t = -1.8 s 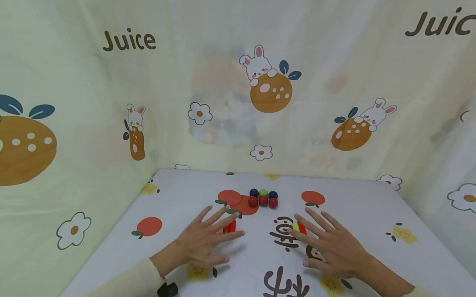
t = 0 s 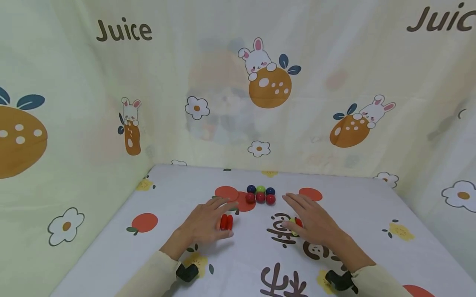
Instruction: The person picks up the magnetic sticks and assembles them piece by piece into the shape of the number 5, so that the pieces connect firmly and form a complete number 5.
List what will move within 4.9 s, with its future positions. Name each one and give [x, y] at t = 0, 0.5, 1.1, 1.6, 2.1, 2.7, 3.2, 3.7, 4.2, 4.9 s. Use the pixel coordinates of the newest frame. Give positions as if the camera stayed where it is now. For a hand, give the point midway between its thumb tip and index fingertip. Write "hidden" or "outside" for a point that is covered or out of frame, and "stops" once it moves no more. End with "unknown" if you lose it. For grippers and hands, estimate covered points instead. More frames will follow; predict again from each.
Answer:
red magnetic ball: [270, 199] [270, 199] [270, 199] [270, 199] [269, 199] [269, 201] [270, 204] [270, 207] [271, 214] [271, 217]
left hand: [244, 216] [248, 211] [244, 211] [248, 211] [254, 211] [254, 211] [251, 213] [249, 216] [245, 221] [241, 223]
right hand: [289, 209] [284, 203] [277, 199] [275, 199] [273, 200] [273, 202] [274, 204] [275, 207] [275, 214] [275, 216]

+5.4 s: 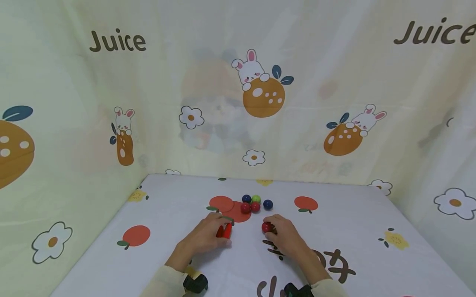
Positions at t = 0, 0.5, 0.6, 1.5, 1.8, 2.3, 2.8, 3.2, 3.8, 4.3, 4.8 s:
red magnetic stick: [228, 231] [230, 226] [231, 225] [243, 219] [248, 223] [253, 223] stops
left hand: [240, 231] [242, 225] [242, 223] [251, 219] [254, 221] [258, 222] [261, 222] [261, 221] [257, 220] [249, 212] [250, 207]

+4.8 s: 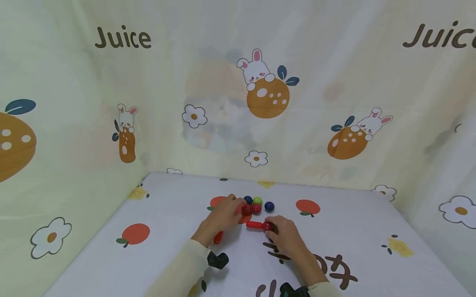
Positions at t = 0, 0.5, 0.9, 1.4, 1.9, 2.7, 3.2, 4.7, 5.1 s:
red magnetic ball: [246, 210] [246, 209] [245, 210] [243, 211] [241, 214] [241, 219] stops
left hand: [251, 208] [254, 209] [256, 211] [256, 212] [254, 215] [253, 222] [252, 223] [252, 222] [252, 217]

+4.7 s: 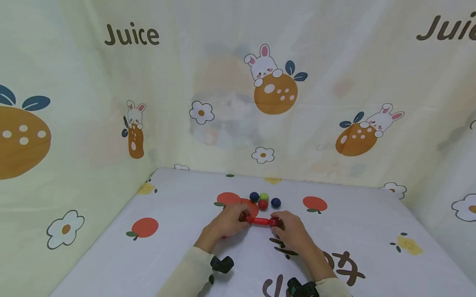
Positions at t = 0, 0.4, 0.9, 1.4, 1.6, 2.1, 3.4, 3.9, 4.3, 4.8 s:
red magnetic stick: [226, 232] [226, 232] [226, 232] [226, 232] [226, 232] [226, 232] [240, 229] [246, 230] stops
left hand: [259, 218] [259, 214] [260, 206] [248, 205] [245, 209] [240, 227] [251, 229] [257, 230] [257, 229] [259, 220]

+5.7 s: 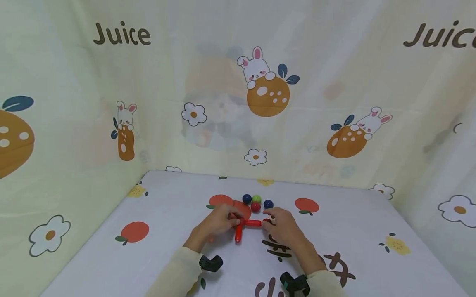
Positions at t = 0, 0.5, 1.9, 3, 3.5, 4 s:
red magnetic ball: [255, 207] [255, 207] [254, 208] [255, 214] [250, 227] [245, 239]
right hand: [268, 216] [265, 206] [259, 209] [258, 213] [255, 226] [248, 237]

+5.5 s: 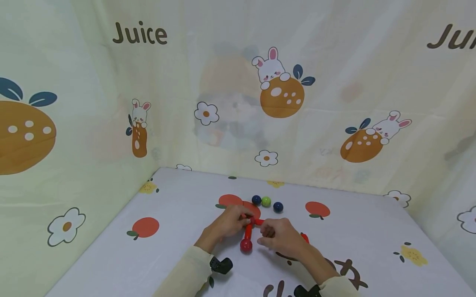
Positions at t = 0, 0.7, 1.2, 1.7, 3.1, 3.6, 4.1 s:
red magnetic stick: [305, 238] [305, 238] [305, 238] [305, 240] [297, 239] [282, 241] [270, 243]
right hand: [266, 235] [289, 227] [300, 230] [303, 236] [297, 235] [282, 239] [273, 240]

